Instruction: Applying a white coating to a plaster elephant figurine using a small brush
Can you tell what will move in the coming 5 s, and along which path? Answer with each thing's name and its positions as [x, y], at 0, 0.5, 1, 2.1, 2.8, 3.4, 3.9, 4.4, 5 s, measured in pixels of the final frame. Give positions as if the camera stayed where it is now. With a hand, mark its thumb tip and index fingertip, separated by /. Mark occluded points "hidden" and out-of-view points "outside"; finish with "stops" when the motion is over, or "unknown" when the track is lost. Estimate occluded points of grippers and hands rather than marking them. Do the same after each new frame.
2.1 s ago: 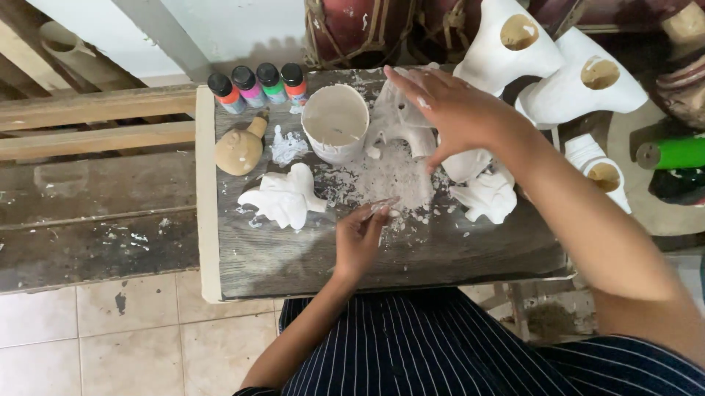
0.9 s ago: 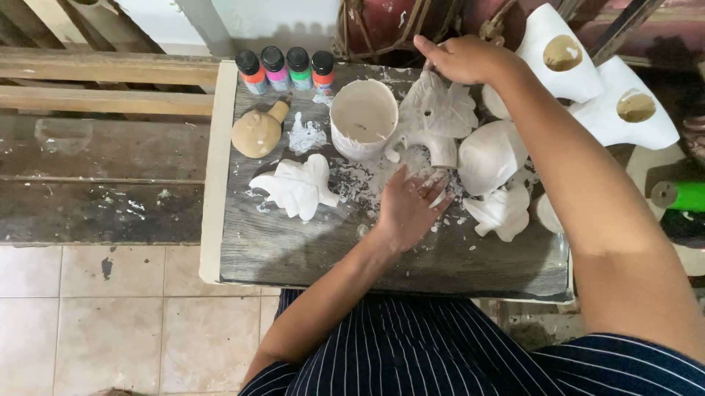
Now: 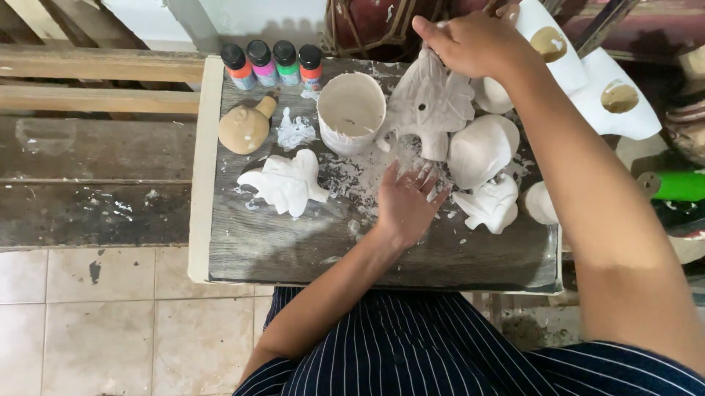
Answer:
grey-white plaster elephant head figurine: [430, 105] [448, 108] [472, 112] [387, 187] [391, 180] stops
white plastic cup of coating: [351, 111] [351, 111] [351, 111] [351, 111] [351, 111] [349, 112] [354, 135] [356, 138] [351, 113]
small thin paintbrush: hidden hidden hidden hidden hidden [361, 114] [368, 126] [368, 120] [456, 135]
left hand: [395, 162]/[418, 162] [399, 155]/[422, 149] [410, 182]/[433, 192] [360, 231]/[386, 234] [314, 209]/[308, 205] [375, 149]/[305, 58] [369, 164]/[309, 95] [369, 167]/[316, 102] [370, 149]/[306, 73]

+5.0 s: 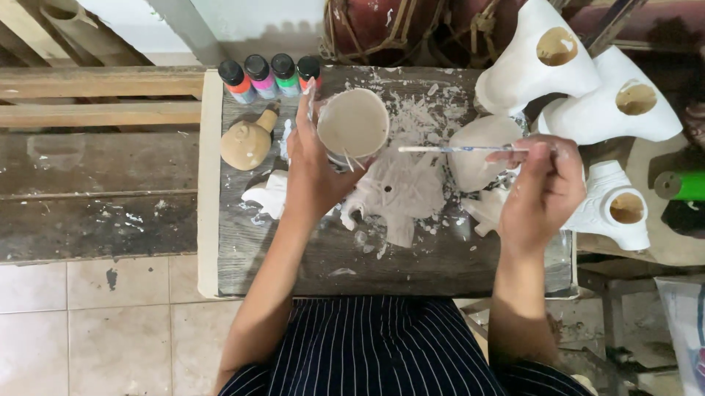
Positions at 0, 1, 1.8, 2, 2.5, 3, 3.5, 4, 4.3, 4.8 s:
small thin paintbrush: [463, 148] [445, 176] [445, 184] [447, 188] [446, 168] [437, 186] [441, 183] [444, 192] [446, 196] [446, 199]
left hand: [374, 163]/[304, 91] [341, 225]/[334, 217] [338, 226]/[336, 220] [338, 227]/[337, 221] [339, 229]/[339, 222] [338, 227]/[337, 221] [338, 227]/[338, 221] [338, 227]/[337, 220] [340, 228]/[338, 223] [343, 230]/[340, 221]
right hand: [538, 146]/[516, 150] [499, 178]/[481, 182] [502, 182]/[487, 187] [503, 183]/[488, 188] [503, 174]/[488, 175] [491, 183]/[474, 183] [488, 187]/[472, 188] [499, 195]/[483, 195] [501, 199]/[484, 204] [505, 202]/[491, 208]

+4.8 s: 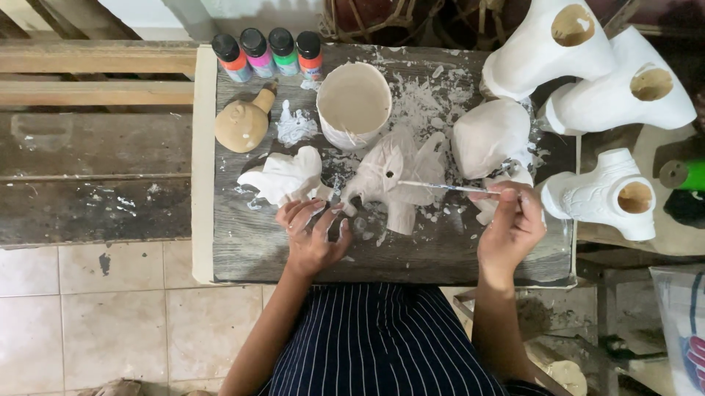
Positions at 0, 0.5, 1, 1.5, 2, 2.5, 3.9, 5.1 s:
small thin paintbrush: [449, 187] [450, 189] [452, 177] [451, 164] [448, 171] [443, 171] [448, 182] [446, 177]
right hand: [510, 191]/[494, 197] [516, 186]/[497, 190] [513, 178]/[496, 181] [511, 173]/[494, 178] [503, 172]/[486, 171] [500, 171]/[483, 169] [512, 185]/[498, 193] [506, 180]/[489, 181]

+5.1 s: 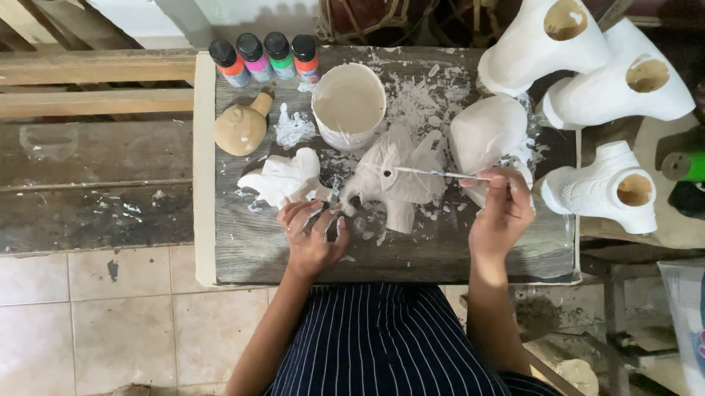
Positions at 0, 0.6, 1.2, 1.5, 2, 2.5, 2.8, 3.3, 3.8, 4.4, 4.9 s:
small thin paintbrush: [443, 174] [445, 177] [448, 176] [446, 180] [443, 190] [444, 191] [450, 187] [456, 159] [456, 171] [450, 189] [454, 181]
right hand: [503, 175]/[486, 176] [505, 182]/[492, 187] [508, 185]/[493, 186] [507, 185]/[492, 189] [504, 192]/[492, 194] [499, 189]/[490, 193] [512, 185]/[499, 191] [509, 175]/[496, 171] [510, 180]/[495, 184] [507, 195]/[497, 202] [513, 193]/[501, 196]

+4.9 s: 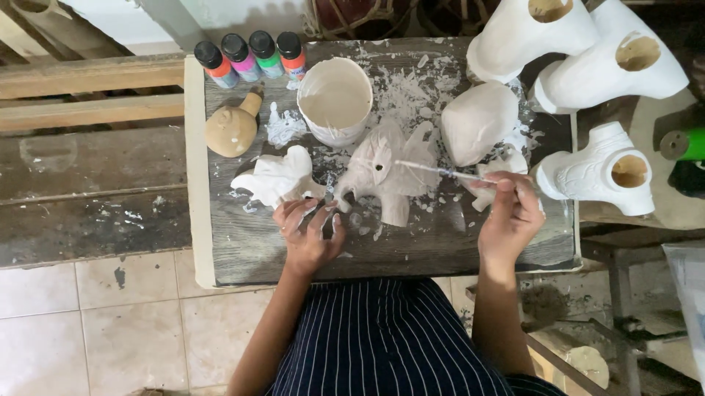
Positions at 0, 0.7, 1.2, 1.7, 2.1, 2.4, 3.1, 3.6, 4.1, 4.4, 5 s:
small thin paintbrush: [446, 172] [453, 165] [451, 182] [454, 177] [451, 174] [447, 182] [452, 185] [449, 171] [443, 173] [442, 186] [452, 183]
right hand: [506, 180]/[494, 185] [513, 171]/[502, 181] [511, 170]/[498, 180] [518, 170]/[502, 178] [517, 173]/[500, 180] [505, 175]/[490, 182] [517, 172]/[501, 181] [514, 167]/[497, 176] [504, 169]/[486, 177] [501, 170]/[483, 181] [517, 168]/[501, 175]

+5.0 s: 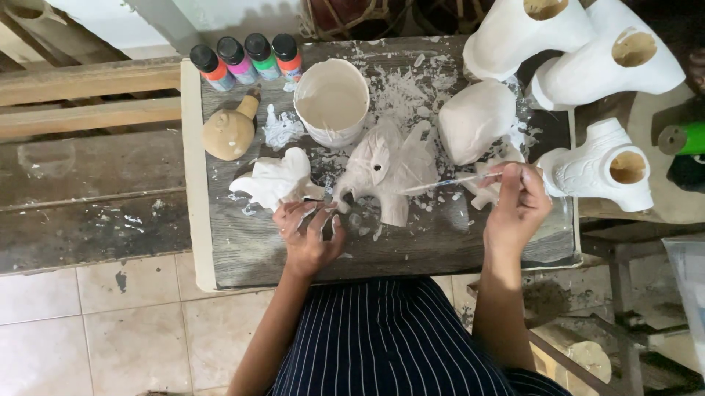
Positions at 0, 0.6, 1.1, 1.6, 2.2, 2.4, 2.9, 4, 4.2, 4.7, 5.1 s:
small thin paintbrush: [449, 183] [443, 169] [462, 163] [412, 84] [341, 91] [395, 77] [467, 166] [465, 150] [463, 144] [460, 171] [463, 172]
left hand: [332, 216]/[332, 207] [333, 216]/[330, 209] [333, 216]/[332, 208] [352, 202]/[349, 193] [348, 210]/[341, 199] [351, 214]/[346, 199] [352, 209]/[347, 194] [352, 203]/[351, 191] stops
right hand: [514, 166]/[498, 173] [504, 163]/[484, 171] [525, 163]/[508, 171] [477, 79]/[457, 83] [342, 93]/[338, 90] [438, 67]/[422, 72] [518, 153]/[498, 167] [516, 145]/[498, 152] [513, 146]/[497, 148] [507, 158]/[493, 163] [515, 163]/[501, 168]

